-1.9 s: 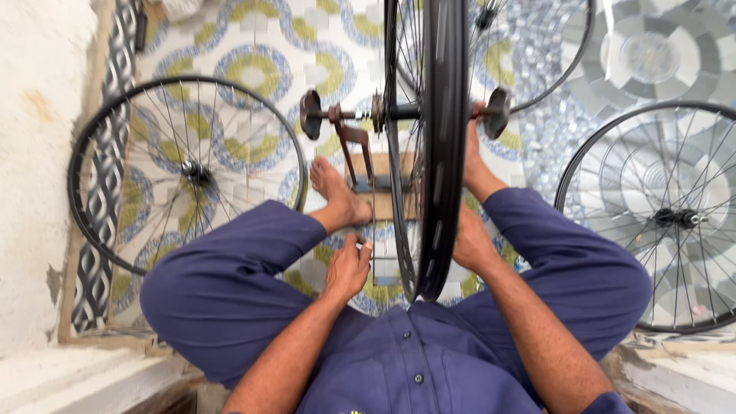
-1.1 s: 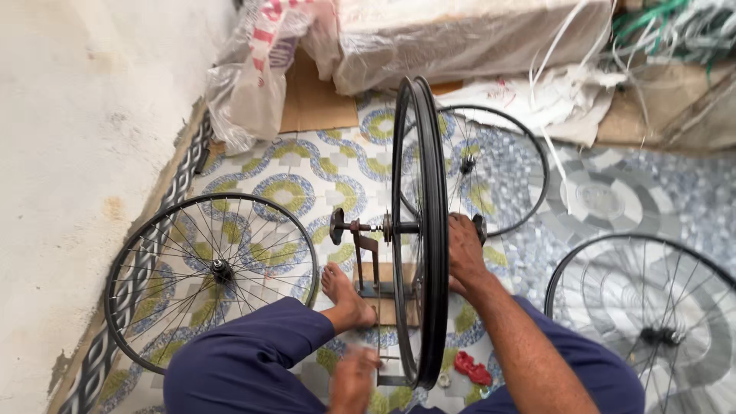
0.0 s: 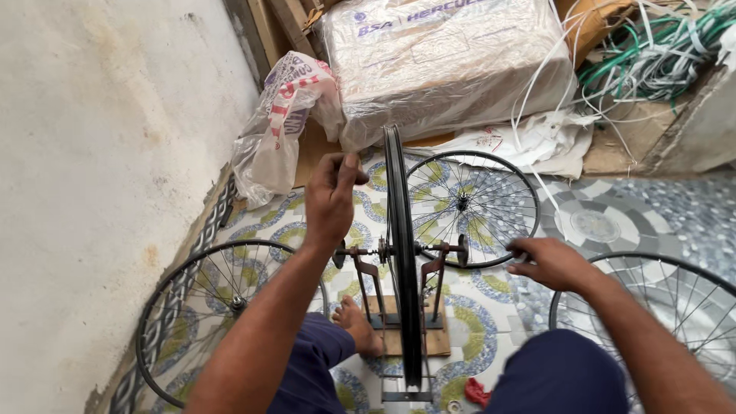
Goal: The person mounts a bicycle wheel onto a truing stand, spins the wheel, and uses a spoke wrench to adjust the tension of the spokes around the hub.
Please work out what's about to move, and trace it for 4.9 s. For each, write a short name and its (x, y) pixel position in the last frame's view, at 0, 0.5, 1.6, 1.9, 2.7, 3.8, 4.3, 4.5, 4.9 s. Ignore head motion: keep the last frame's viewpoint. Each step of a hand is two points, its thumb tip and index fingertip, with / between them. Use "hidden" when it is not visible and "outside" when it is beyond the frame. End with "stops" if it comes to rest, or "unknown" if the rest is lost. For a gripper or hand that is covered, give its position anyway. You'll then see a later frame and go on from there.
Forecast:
black spoked bicycle wheel: (403, 251) (403, 251) (392, 251) (393, 252) (409, 261) (409, 282) stops
metal truing stand on wooden base: (400, 310) (397, 301) (381, 301) (383, 302) (386, 306) (370, 316) (373, 316) (382, 320) (377, 321)
left hand: (351, 159)/(357, 166) (334, 210)/(330, 218) (405, 356)/(396, 327) (412, 362)/(398, 326) (454, 366)/(430, 333) (371, 268)/(359, 265) (374, 269)/(366, 280) (373, 280)/(369, 291) (372, 272)/(366, 284)
right hand: (510, 267)/(510, 248) (456, 244)/(464, 237) (464, 249)/(471, 248) (465, 251)/(472, 251) (450, 251)/(455, 255) (447, 274)/(461, 271) (458, 268)/(463, 266) (456, 263)/(463, 268) (455, 260)/(462, 267)

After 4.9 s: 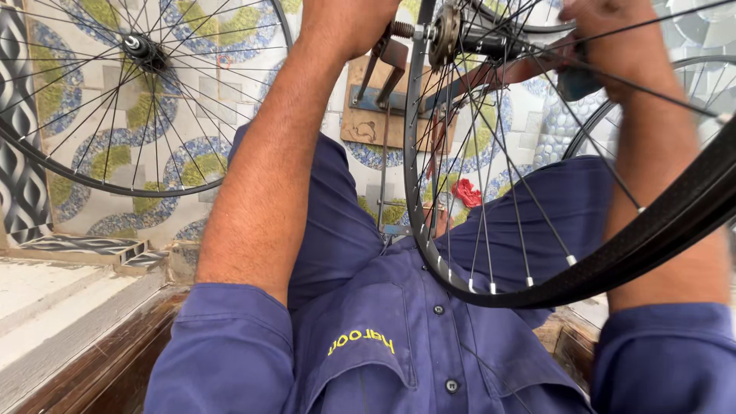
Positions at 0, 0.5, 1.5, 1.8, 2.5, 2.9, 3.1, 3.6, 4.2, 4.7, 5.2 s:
black spoked bicycle wheel: (485, 41) (485, 41) (485, 41) (485, 41) (484, 36) (483, 32) (500, 31) (520, 33) (623, 20) hidden outside
left hand: outside/(381, 3) outside outside outside outside outside outside outside outside unknown
right hand: outside/(580, 13) (568, 19)/(596, 14) (622, 47)/(596, 24) (643, 51)/(617, 21) (591, 61)/(580, 19) (603, 41)/(578, 11) (615, 51)/(591, 8) (617, 39)/(607, 8) (616, 15)/(625, 7) (427, 298)/(455, 173) (622, 127)/(642, 123)

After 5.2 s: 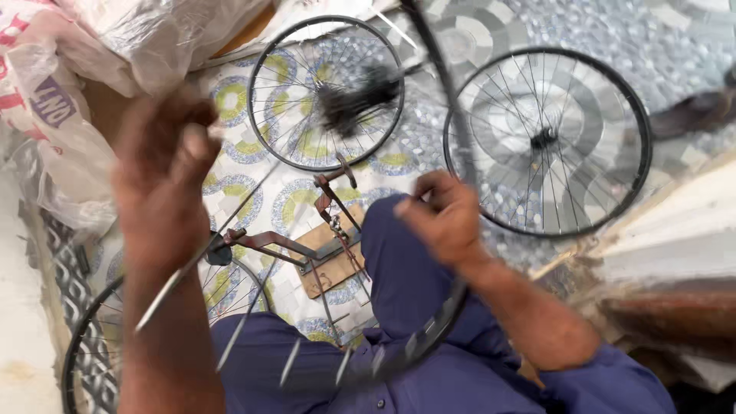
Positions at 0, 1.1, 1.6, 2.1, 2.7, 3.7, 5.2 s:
black spoked bicycle wheel: (357, 101) hidden hidden (514, 121) (567, 106) stops
black spoked bicycle wheel: (173, 345) (173, 345) (173, 354) (110, 349) outside (346, 147) (365, 208)
metal truing stand on wooden base: (324, 247) (324, 247) (324, 247) (324, 247) (324, 247) (324, 247) (352, 279)
left hand: (199, 153)/(184, 111) outside outside/(234, 412) (151, 365)/(140, 379) outside (444, 391)/(427, 407) (317, 238)/(314, 235)

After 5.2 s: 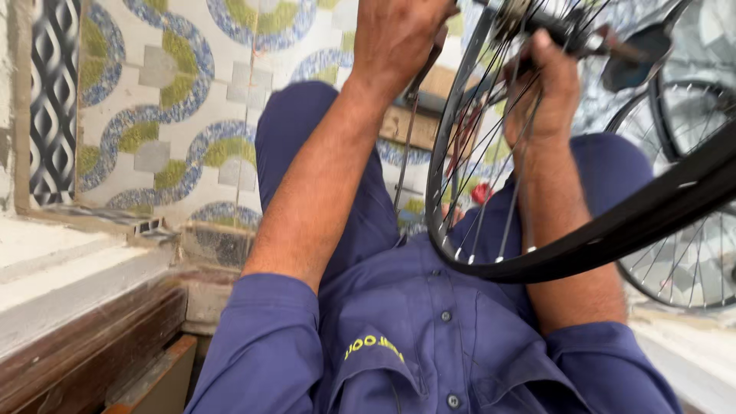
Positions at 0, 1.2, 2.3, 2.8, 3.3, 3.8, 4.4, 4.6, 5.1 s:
black spoked bicycle wheel: (552, 29) (536, 51) (518, 51) (521, 49) (558, 51) stops
metal truing stand on wooden base: (435, 101) (445, 109) (454, 115) (449, 114) (462, 114) (452, 103) (446, 106) (449, 106) (453, 106)
left hand: (442, 11)/(444, 2) (523, 34)/outside (498, 29)/outside (501, 28)/outside outside outside outside outside outside
right hand: (543, 45)/(536, 49) (482, 61)/(482, 49) (628, 112)/(649, 51) (621, 105)/(650, 46) (582, 116)/(653, 70) (601, 34)/(623, 32) (598, 48)/(603, 42) (620, 53)/(651, 33) (593, 46)/(613, 56)

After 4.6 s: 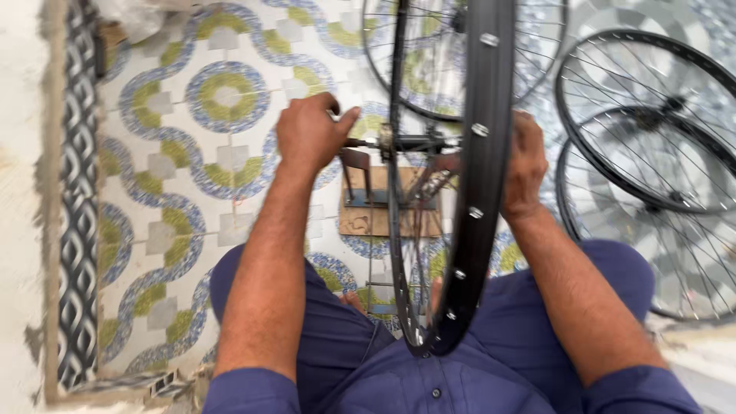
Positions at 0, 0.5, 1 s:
metal truing stand on wooden base: (389, 193) (396, 192) (407, 192)
left hand: (358, 111)/(335, 114) (368, 114)/(345, 118) (374, 111)/(350, 113)
right hand: (489, 125)/(501, 109) (478, 123)/(500, 124) (496, 126)/(504, 119)

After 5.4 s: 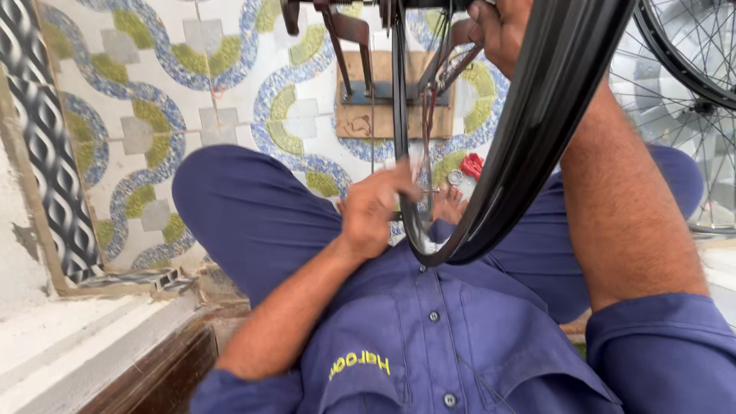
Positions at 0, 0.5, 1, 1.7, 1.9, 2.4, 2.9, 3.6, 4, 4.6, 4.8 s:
black spoked bicycle wheel: (483, 80) (476, 77) (468, 69) outside outside outside outside outside outside outside outside
metal truing stand on wooden base: hidden hidden hidden (391, 92) (392, 93) (386, 85) (387, 85) (403, 85) (478, 76) stops
left hand: (389, 191)/(423, 192) (398, 236)/(396, 213) (399, 231)/(401, 211) (377, 11)/outside (380, 28)/outside (377, 27)/outside (376, 14)/outside (376, 13)/outside (374, 71)/(360, 21) (444, 162)/(413, 105) (436, 172)/(407, 118)

